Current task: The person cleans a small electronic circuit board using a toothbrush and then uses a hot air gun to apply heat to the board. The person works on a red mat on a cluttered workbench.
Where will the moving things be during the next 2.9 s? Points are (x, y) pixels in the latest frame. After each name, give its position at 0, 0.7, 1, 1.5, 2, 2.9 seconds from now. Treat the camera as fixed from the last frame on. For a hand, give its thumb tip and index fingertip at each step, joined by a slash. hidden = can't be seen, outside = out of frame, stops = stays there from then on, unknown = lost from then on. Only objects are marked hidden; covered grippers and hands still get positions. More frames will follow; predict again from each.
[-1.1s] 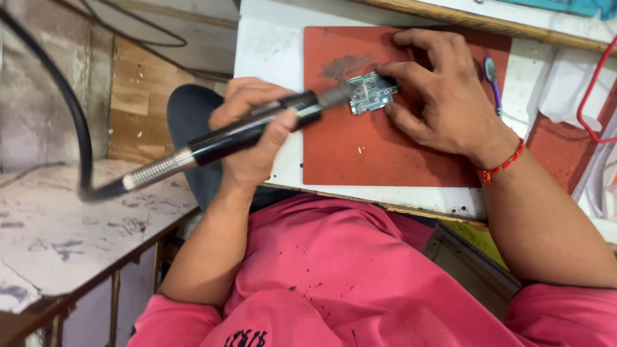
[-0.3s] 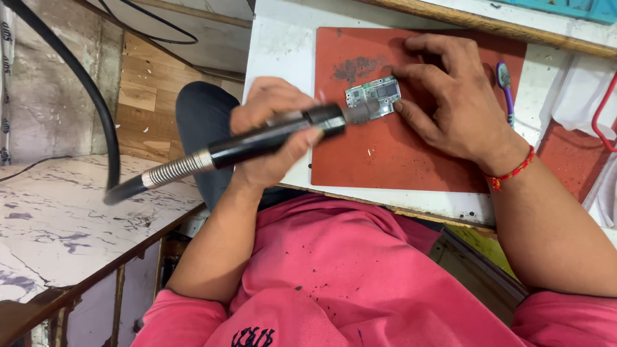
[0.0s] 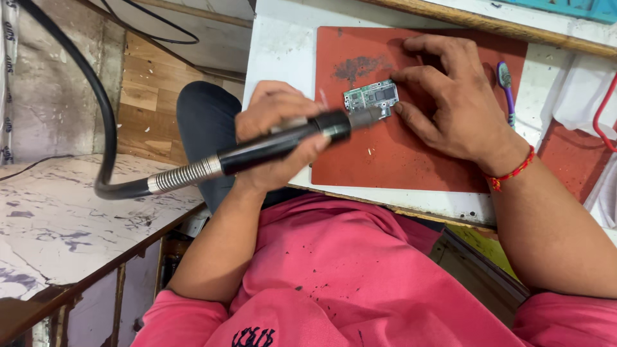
black hot air gun: (267, 147) (266, 146) (254, 134) (235, 123) (251, 134) (254, 137)
small green circuit board: (371, 99) (371, 96) (371, 101) (371, 87) (381, 87) (391, 99)
left hand: (323, 133)/(311, 108) (319, 131)/(308, 108) (308, 123)/(296, 104) (291, 102)/(284, 93) (307, 114)/(298, 99) (311, 121)/(303, 106)
right hand: (401, 108)/(396, 76) (400, 103)/(400, 75) (390, 123)/(403, 96) (373, 120)/(371, 56) (399, 116)/(395, 54) (406, 125)/(394, 70)

